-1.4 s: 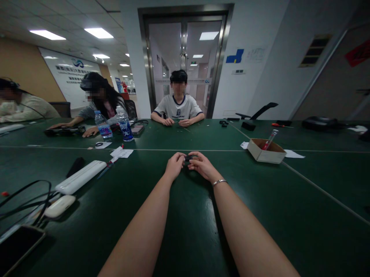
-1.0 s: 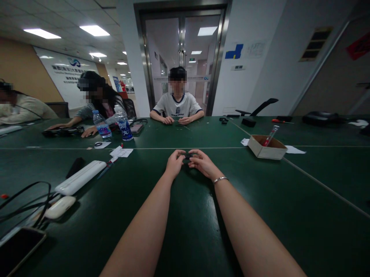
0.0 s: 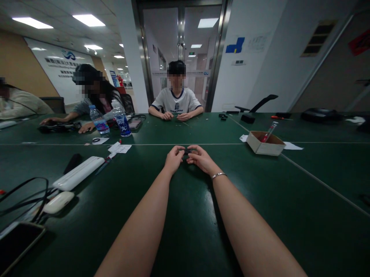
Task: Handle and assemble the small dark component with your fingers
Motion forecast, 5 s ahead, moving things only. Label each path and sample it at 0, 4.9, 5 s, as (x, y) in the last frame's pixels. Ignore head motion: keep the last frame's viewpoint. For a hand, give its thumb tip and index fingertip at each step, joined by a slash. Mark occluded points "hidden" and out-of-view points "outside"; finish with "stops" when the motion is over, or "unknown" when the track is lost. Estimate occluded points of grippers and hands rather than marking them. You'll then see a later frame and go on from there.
left hand: (183, 151)/(185, 150) (194, 162)/(198, 154) (190, 150)/(189, 143)

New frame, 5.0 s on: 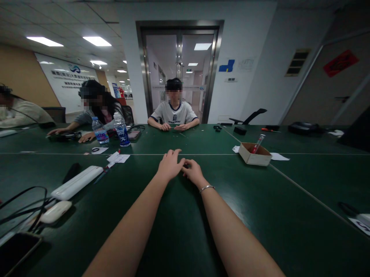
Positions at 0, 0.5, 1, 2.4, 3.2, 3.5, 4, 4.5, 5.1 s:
left hand: (185, 160)/(184, 154) (178, 164)/(179, 161) (177, 163)/(179, 161) (178, 160)/(178, 166) (177, 159)/(177, 168) (177, 160)/(178, 166) (178, 164)/(179, 162) (178, 166)/(179, 161) (176, 162)/(177, 161)

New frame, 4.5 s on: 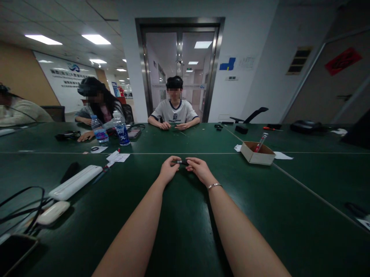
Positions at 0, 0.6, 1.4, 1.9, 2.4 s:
left hand: (179, 165)/(181, 160) (177, 161)/(178, 160) (178, 161)/(179, 160) (171, 156)/(171, 154) unknown

